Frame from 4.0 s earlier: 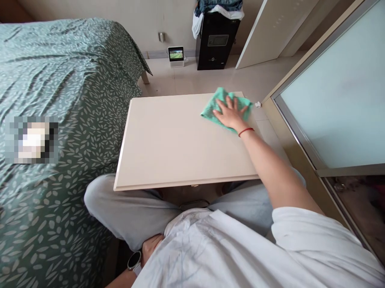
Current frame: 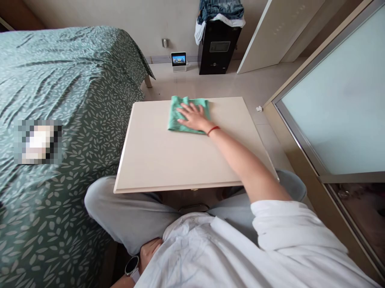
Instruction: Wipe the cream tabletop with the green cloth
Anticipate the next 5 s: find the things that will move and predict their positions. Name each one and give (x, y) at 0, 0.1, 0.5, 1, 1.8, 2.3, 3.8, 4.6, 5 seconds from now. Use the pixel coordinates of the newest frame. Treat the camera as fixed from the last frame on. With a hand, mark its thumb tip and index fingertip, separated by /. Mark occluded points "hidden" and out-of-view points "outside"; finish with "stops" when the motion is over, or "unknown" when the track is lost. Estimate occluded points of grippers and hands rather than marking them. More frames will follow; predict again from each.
green cleaning cloth: (189, 115) (215, 112) (207, 116) (135, 153) (206, 133) (142, 159) (182, 170) (222, 110) (149, 117)
right hand: (178, 120)/(178, 110) (202, 114)/(204, 105) (192, 116)/(201, 107) (123, 163)/(115, 151) (192, 137)/(197, 123) (136, 171)/(124, 159) (170, 185)/(164, 164) (208, 110)/(215, 102) (138, 125)/(140, 112)

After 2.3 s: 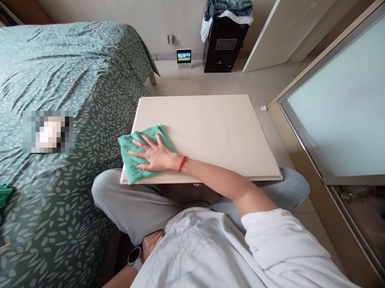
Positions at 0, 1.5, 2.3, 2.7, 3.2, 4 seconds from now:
green cleaning cloth: (147, 153) (186, 165) (227, 107) (155, 112) (193, 118) (145, 146)
right hand: (141, 164)/(129, 153) (174, 178)/(169, 159) (213, 107)/(220, 99) (144, 120)/(146, 107) (184, 124)/(180, 113) (135, 156)/(131, 141)

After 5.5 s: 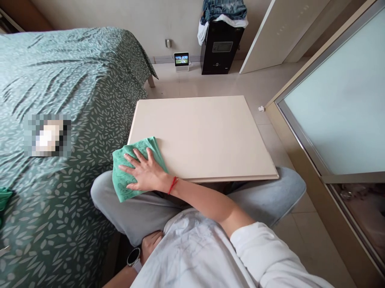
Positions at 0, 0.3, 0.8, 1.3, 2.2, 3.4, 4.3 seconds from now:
green cleaning cloth: (138, 167) (195, 163) (252, 150) (140, 158) (207, 125) (221, 113) (185, 105)
right hand: (127, 184)/(121, 166) (182, 175)/(178, 155) (234, 148)/(243, 135) (126, 172)/(118, 155) (190, 131)/(196, 117) (206, 116)/(210, 105) (173, 108)/(175, 98)

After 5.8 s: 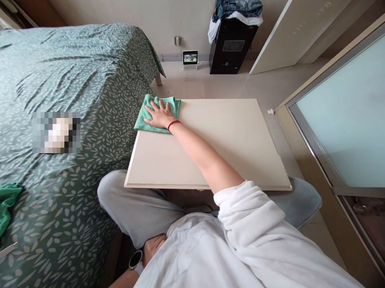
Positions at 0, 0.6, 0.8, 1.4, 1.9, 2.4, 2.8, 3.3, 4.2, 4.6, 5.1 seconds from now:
green cleaning cloth: (158, 114) (228, 119) (254, 127) (143, 151) (237, 135) (192, 147) (153, 166) (264, 160) (165, 166) (264, 166) (155, 161)
right hand: (145, 120)/(146, 107) (215, 119)/(215, 108) (244, 121)/(251, 113) (134, 161)/(126, 147) (224, 137)/(221, 124) (176, 150)/(180, 134) (145, 178)/(135, 163) (253, 153)/(257, 141) (151, 174)/(152, 156) (247, 160)/(251, 147) (142, 172)/(142, 151)

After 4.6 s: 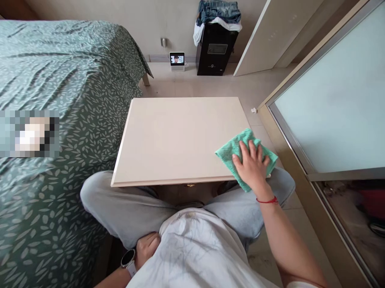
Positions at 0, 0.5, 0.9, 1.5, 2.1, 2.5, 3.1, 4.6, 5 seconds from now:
green cleaning cloth: (247, 158) (144, 160) (169, 143) (225, 135) (152, 133) (235, 127) (152, 128) (141, 118) (209, 106)
right hand: (232, 154)/(235, 142) (130, 171)/(130, 150) (156, 148)/(155, 133) (209, 133)/(217, 121) (141, 138)/(139, 125) (221, 124)/(224, 114) (142, 133)/(140, 119) (130, 125)/(128, 114) (197, 103)/(200, 96)

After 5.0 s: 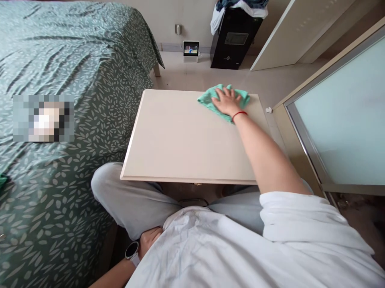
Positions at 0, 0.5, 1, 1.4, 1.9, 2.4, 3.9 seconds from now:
green cleaning cloth: (224, 102) (219, 110) (159, 125) (246, 121) (175, 127) (184, 131) (259, 146)
right hand: (212, 98)/(215, 90) (205, 108)/(212, 98) (148, 133)/(145, 118) (233, 117)/(237, 107) (163, 133)/(163, 117) (175, 138)/(171, 122) (247, 140)/(253, 130)

